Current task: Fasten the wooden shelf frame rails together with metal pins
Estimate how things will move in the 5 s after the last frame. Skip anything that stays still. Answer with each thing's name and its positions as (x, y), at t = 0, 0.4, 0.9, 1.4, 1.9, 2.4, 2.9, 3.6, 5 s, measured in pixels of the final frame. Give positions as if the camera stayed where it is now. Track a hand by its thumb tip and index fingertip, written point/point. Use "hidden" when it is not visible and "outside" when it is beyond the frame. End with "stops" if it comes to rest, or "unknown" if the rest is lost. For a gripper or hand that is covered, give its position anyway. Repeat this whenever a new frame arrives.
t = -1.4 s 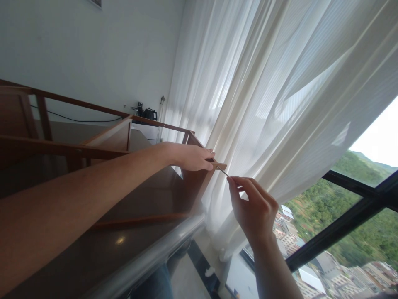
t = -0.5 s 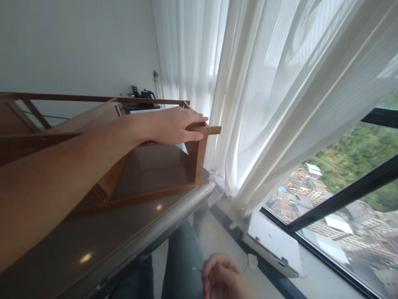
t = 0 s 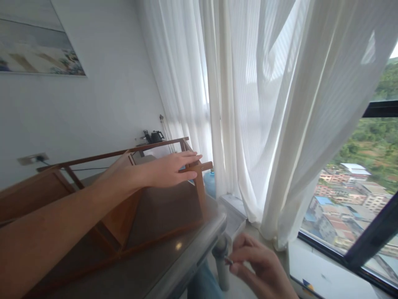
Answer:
small metal pin: (228, 260) (211, 176) (203, 170) (204, 170) (204, 169) (203, 169) (203, 170) (204, 170) (200, 168)
right hand: (231, 273)/(228, 274) (218, 182)/(212, 180) (212, 176)/(204, 172) (214, 177)/(204, 172) (212, 177)/(203, 173) (211, 173)/(204, 176) (207, 172)/(207, 176) (206, 174)/(209, 181) (209, 170)/(203, 172)

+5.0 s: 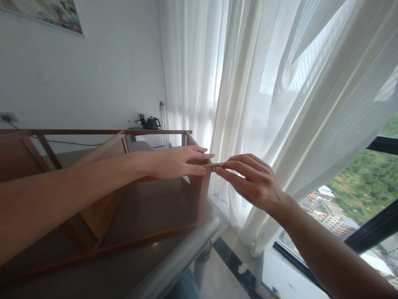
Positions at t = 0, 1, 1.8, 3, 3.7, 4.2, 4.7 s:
small metal pin: (213, 169) (212, 168) (214, 170) (214, 169) (221, 175) (214, 169) (211, 168)
right hand: (224, 174)/(217, 174) (220, 172)/(218, 177) (222, 173)/(218, 172) (222, 173)/(216, 171) (239, 178)/(225, 177) (227, 176)/(216, 173) (220, 174)/(218, 177)

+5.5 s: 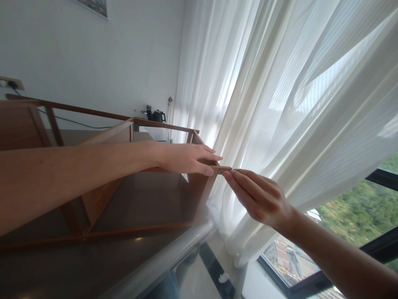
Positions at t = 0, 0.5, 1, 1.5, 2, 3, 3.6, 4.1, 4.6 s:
right hand: (232, 184)/(224, 180) (230, 183)/(223, 180) (235, 173)/(225, 171) (231, 183)/(226, 180) (230, 182)/(222, 179) (231, 178)/(223, 181) (226, 184)/(220, 182) (224, 179)/(219, 182) (227, 181)/(226, 181)

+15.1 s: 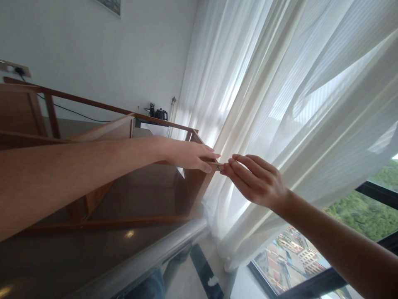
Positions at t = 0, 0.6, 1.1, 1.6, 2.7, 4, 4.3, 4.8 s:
right hand: (228, 170)/(227, 172) (229, 171)/(225, 173) (230, 170)/(227, 173) (229, 172)/(225, 172) (233, 178)/(227, 174) (228, 176)/(221, 177) (227, 173)/(226, 176) (226, 171)/(225, 175)

